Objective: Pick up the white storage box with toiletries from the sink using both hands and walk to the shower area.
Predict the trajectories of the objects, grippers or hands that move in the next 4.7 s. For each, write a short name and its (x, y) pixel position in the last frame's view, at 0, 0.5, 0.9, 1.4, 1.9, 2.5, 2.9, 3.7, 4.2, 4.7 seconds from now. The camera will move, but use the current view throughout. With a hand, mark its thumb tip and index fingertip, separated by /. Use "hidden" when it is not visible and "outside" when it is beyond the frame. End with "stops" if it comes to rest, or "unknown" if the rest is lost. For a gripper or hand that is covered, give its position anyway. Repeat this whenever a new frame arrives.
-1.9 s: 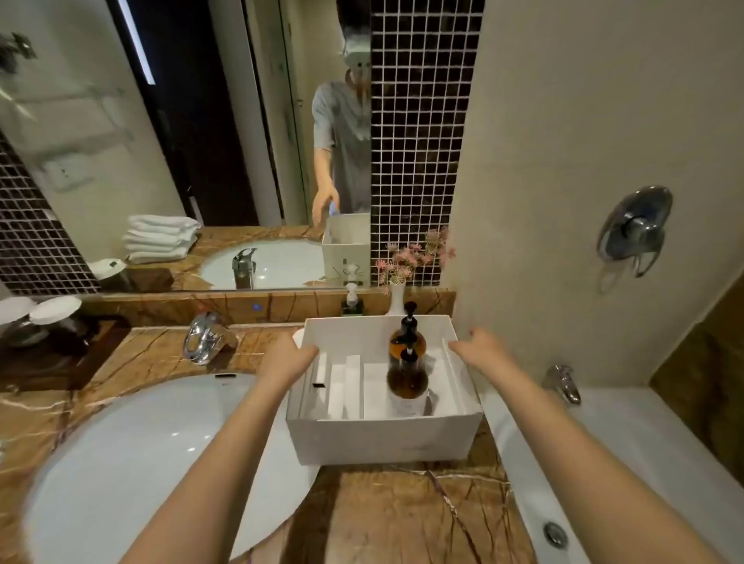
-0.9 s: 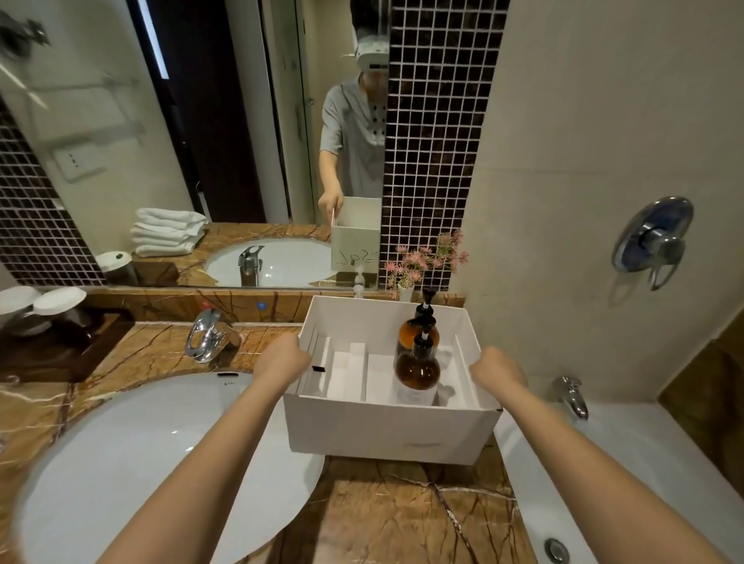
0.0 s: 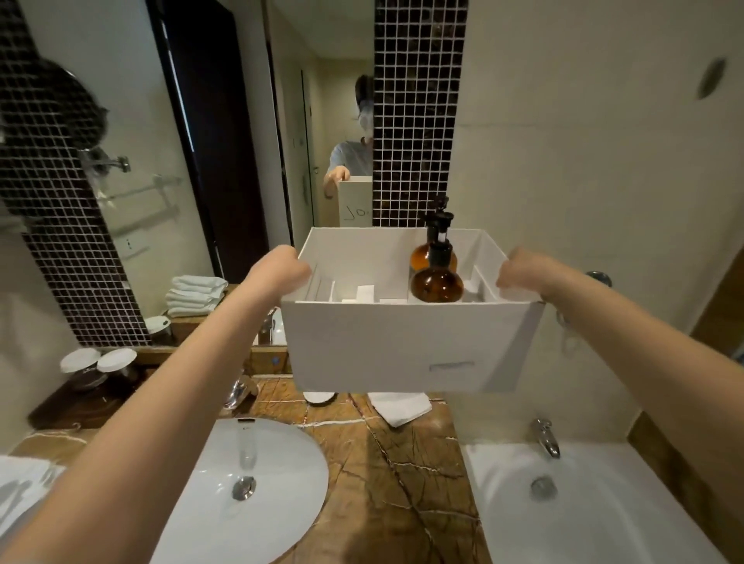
white storage box: (409, 316) (452, 322) (517, 323) outside hidden hidden hidden hidden hidden hidden
amber pump bottle with black label: (428, 258) (470, 261) (551, 260) outside hidden hidden hidden hidden hidden hidden
amber pump bottle with white label: (437, 285) (481, 291) (559, 294) outside hidden hidden hidden hidden hidden hidden
left hand: (303, 272)/(303, 274) (339, 272)/(338, 274) (403, 252)/(405, 252) (580, 286)/(583, 291) unknown
right hand: (504, 280)/(505, 275) (556, 291)/(557, 288) (650, 306)/(660, 298) outside unknown

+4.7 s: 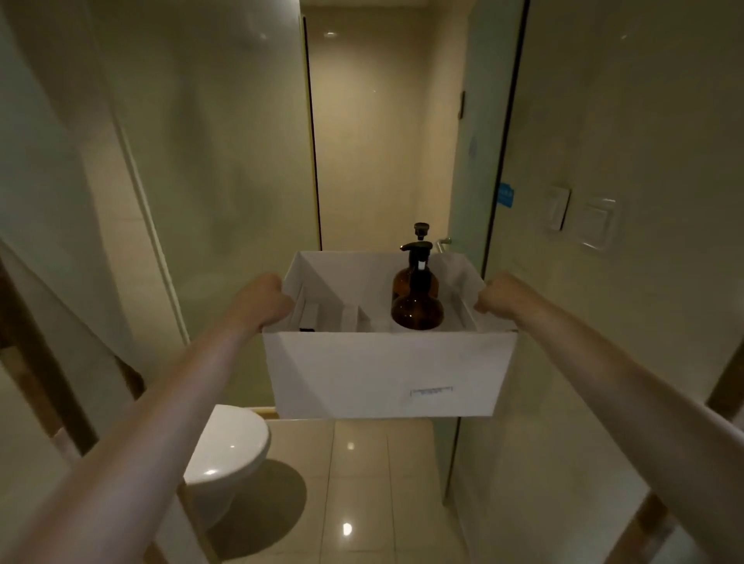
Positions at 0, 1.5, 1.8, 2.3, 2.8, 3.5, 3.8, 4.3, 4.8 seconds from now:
white storage box: (386, 337) (375, 237) (378, 226) (383, 219) (384, 205) (377, 192) (370, 190) (346, 193) (321, 191)
amber pump bottle with black label: (410, 283) (384, 213) (388, 204) (392, 201) (392, 189) (382, 178) (373, 177) (348, 180) (319, 178)
amber pump bottle with white label: (417, 312) (387, 226) (390, 216) (393, 210) (393, 198) (384, 186) (376, 184) (351, 187) (324, 185)
left hand: (281, 303)/(282, 306) (328, 219)/(331, 218) (335, 214)/(337, 212) (349, 207)/(349, 207) (353, 194)/(354, 193) (349, 184)/(350, 183) (342, 183)/(344, 182) (321, 186)/(323, 186) (301, 186)/(303, 186)
right hand: (478, 305)/(481, 308) (418, 225)/(422, 227) (417, 213)/(421, 215) (417, 210)/(420, 212) (414, 198)/(417, 200) (400, 184)/(401, 186) (390, 182)/(390, 183) (361, 184)/(361, 186) (331, 181)/(330, 183)

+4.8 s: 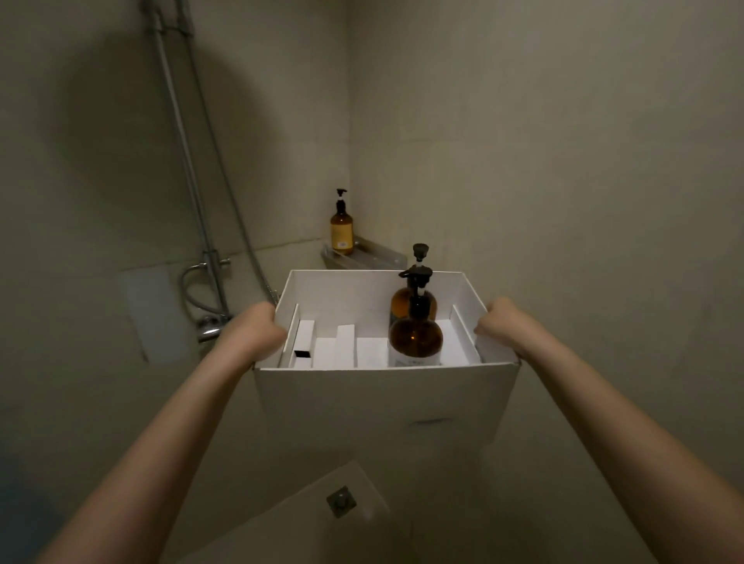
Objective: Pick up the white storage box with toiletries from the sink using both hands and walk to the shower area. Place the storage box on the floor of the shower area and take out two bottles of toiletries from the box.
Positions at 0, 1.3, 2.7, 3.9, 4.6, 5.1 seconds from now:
white storage box: (384, 365) (275, 385) (290, 555) outside outside outside
amber pump bottle with black label: (410, 305) (277, 341) (296, 523) outside stops
amber pump bottle with white label: (415, 340) (293, 374) (306, 553) outside stops
left hand: (271, 331)/(274, 334) (163, 422)/(162, 427) outside outside outside outside
right hand: (477, 325)/(481, 326) (329, 342)/(331, 347) (332, 520)/(335, 524) outside outside outside

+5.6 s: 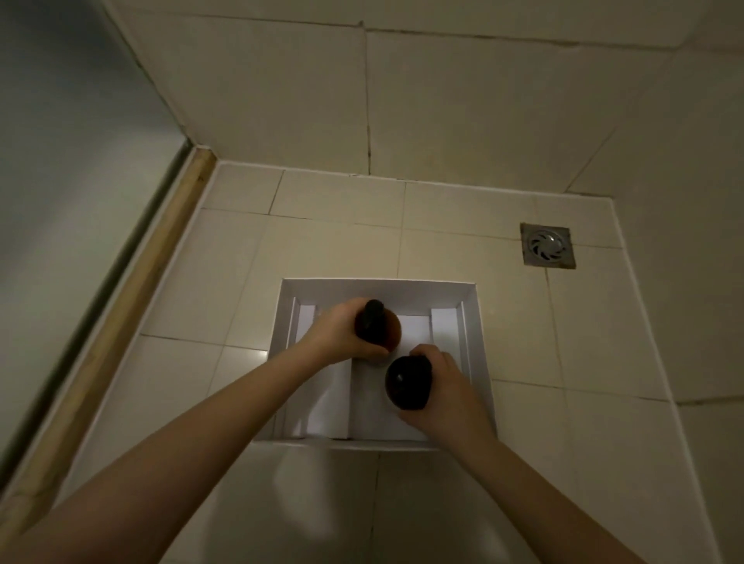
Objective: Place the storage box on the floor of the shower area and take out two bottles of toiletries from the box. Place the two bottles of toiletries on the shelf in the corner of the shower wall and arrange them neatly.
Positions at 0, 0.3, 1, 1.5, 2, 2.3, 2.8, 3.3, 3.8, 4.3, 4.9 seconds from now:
amber pump bottle with black label: (378, 330) (379, 332) (314, 263) (291, 174) outside hidden hidden hidden hidden hidden hidden
amber pump bottle with white label: (408, 383) (410, 384) (452, 295) (496, 206) outside hidden hidden hidden hidden hidden hidden
left hand: (389, 352)/(380, 311) (389, 359)/(386, 314) (332, 285)/(313, 218) (321, 207)/(290, 114) outside unknown
right hand: (392, 408)/(406, 360) (394, 423)/(404, 360) (433, 334)/(445, 260) (474, 243)/(483, 161) outside unknown

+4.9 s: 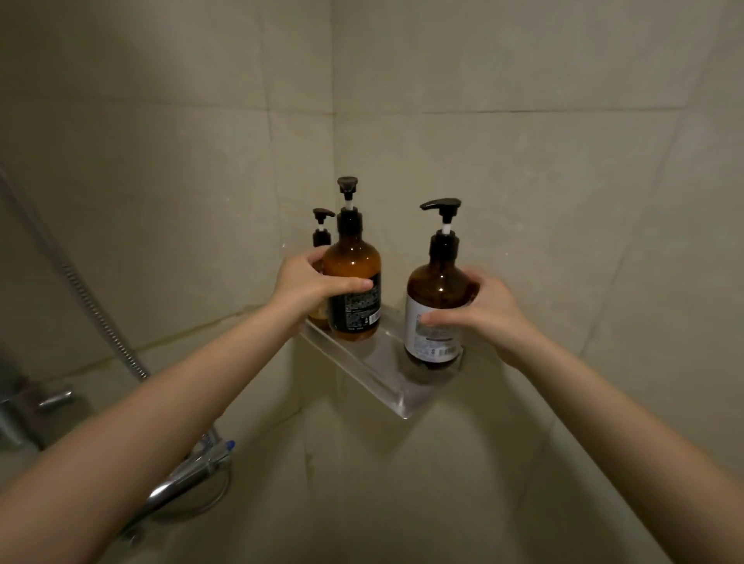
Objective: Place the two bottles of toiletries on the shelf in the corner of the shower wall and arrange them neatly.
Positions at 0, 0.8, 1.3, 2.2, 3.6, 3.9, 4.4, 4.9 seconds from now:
amber pump bottle with black label: (352, 285) (357, 305) (356, 307) (357, 309) (360, 311) stops
amber pump bottle with white label: (437, 310) (407, 332) (407, 333) (399, 332) (412, 336) (418, 335) stops
left hand: (372, 282)/(349, 252) (368, 309)/(352, 272) (371, 312)/(357, 279) (363, 291)/(360, 265) (368, 287)/(370, 261) (372, 295)/(372, 263) (370, 287)/(372, 265) (368, 285)/(369, 267)
right hand: (419, 319)/(432, 285) (386, 337)/(409, 308) (386, 339)/(412, 303) (381, 303)/(428, 305) (397, 302)/(444, 295) (409, 313)/(445, 294) (410, 308)/(449, 294) (411, 306)/(448, 301)

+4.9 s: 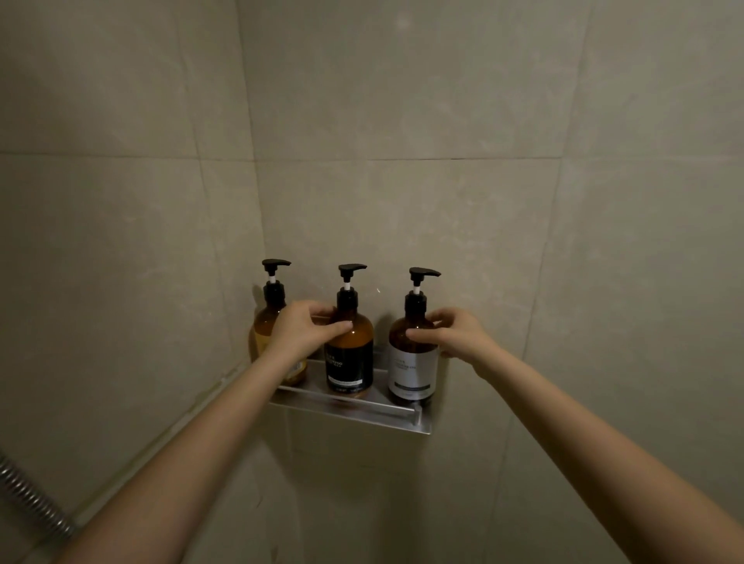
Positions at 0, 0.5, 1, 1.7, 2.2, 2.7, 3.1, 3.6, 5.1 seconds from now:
amber pump bottle with yellow label: (272, 334) (272, 334) (272, 334) (288, 341) (290, 341) stops
left hand: (350, 324)/(336, 308) (350, 323)/(335, 308) (299, 296)/(293, 284) (307, 324)/(281, 296) (301, 340)/(278, 309) (298, 326)/(273, 307) (299, 318)/(276, 299) (300, 314)/(280, 302) (303, 306)/(279, 285)

